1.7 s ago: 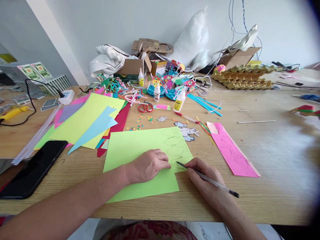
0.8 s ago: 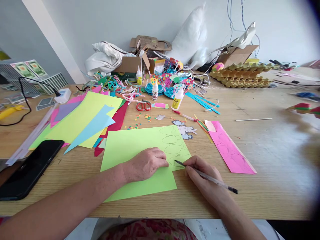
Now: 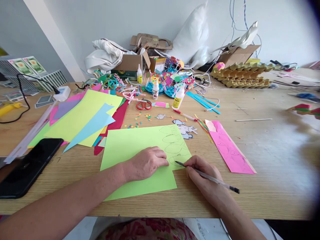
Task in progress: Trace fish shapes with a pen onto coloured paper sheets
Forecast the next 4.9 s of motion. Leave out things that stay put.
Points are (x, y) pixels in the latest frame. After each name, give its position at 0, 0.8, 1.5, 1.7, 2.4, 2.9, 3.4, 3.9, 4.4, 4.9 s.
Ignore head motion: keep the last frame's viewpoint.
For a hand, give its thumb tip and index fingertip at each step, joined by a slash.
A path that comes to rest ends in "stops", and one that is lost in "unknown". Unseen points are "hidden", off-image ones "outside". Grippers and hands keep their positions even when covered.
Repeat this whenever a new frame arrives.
right hand: (189, 167)/(187, 169) (184, 163)/(182, 165) (191, 169)/(190, 172) (191, 169)/(190, 172) (185, 164)/(183, 165) (190, 168)/(189, 171) (188, 167)/(187, 168) (186, 168)/(184, 170) stops

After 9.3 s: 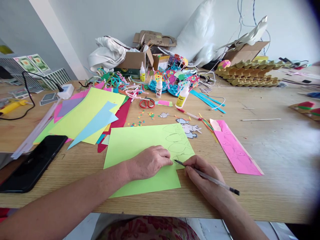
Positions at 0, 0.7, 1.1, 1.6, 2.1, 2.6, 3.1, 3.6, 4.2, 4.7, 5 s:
clear ballpoint pen with black ends: (206, 177) (205, 177) (205, 176) (208, 176) (207, 177) (207, 156) (199, 154) (199, 155) (204, 155) (202, 154) (200, 154)
left hand: (167, 162)/(172, 165) (167, 162)/(172, 165) (167, 162)/(173, 165) (167, 162)/(172, 165) (167, 161)/(172, 165) (161, 156)/(171, 159) (163, 157)/(170, 161) (166, 159)/(171, 162) stops
right hand: (187, 166)/(185, 169) (186, 166)/(184, 169) (186, 167)/(184, 169) (187, 166)/(186, 168) (187, 167)/(185, 169) (189, 151)/(187, 153) (183, 149)/(182, 151) (183, 149)/(181, 152) (188, 153)/(187, 154) (186, 150)/(185, 151) (183, 149)/(182, 151)

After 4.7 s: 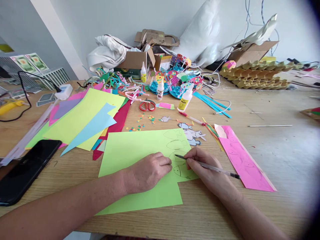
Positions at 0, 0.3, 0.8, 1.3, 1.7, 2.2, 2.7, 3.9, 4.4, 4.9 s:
left hand: (166, 171)/(171, 173) (166, 172)/(171, 174) (166, 171)/(171, 173) (167, 170)/(171, 172) (166, 170)/(171, 173) (166, 170)/(171, 172) (164, 172)/(171, 174) (163, 165)/(169, 167) stops

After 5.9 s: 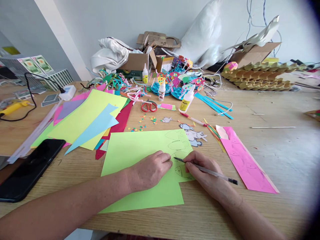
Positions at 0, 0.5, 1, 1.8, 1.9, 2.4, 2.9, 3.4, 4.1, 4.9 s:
clear ballpoint pen with black ends: (206, 170) (206, 170) (206, 170) (206, 170) (206, 170) (205, 170) (206, 169) (223, 167) (200, 150) (198, 151)
left hand: (166, 167)/(170, 170) (166, 167)/(170, 169) (166, 167)/(171, 169) (166, 167)/(170, 170) (166, 167)/(169, 170) (166, 167)/(169, 170) (166, 167)/(169, 170) (164, 165)/(170, 168) (163, 151)/(168, 154) (165, 153)/(169, 155)
right hand: (188, 164)/(187, 166) (188, 164)/(186, 165) (188, 164)/(187, 165) (188, 164)/(186, 166) (188, 165)/(186, 166) (188, 164)/(186, 166) (188, 164)/(186, 166) (198, 157)/(198, 158) (185, 146)/(183, 146) (183, 147)/(180, 147)

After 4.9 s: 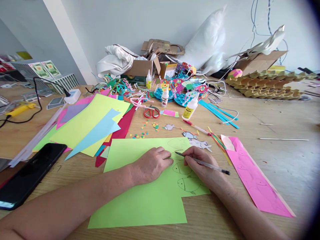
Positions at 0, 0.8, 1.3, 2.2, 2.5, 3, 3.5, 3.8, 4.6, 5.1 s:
clear ballpoint pen with black ends: (202, 163) (207, 165) (212, 163) (204, 164) (203, 165) (206, 165) (207, 163) (203, 163) (207, 165) (208, 165)
right hand: (186, 158)/(183, 157) (191, 161)/(188, 162) (194, 160)/(192, 161) (187, 159)/(184, 157) (187, 159)/(184, 158) (189, 161)/(188, 161) (191, 159)/(188, 159) (186, 158)/(184, 158) (192, 163)/(189, 163) (191, 163)/(189, 164)

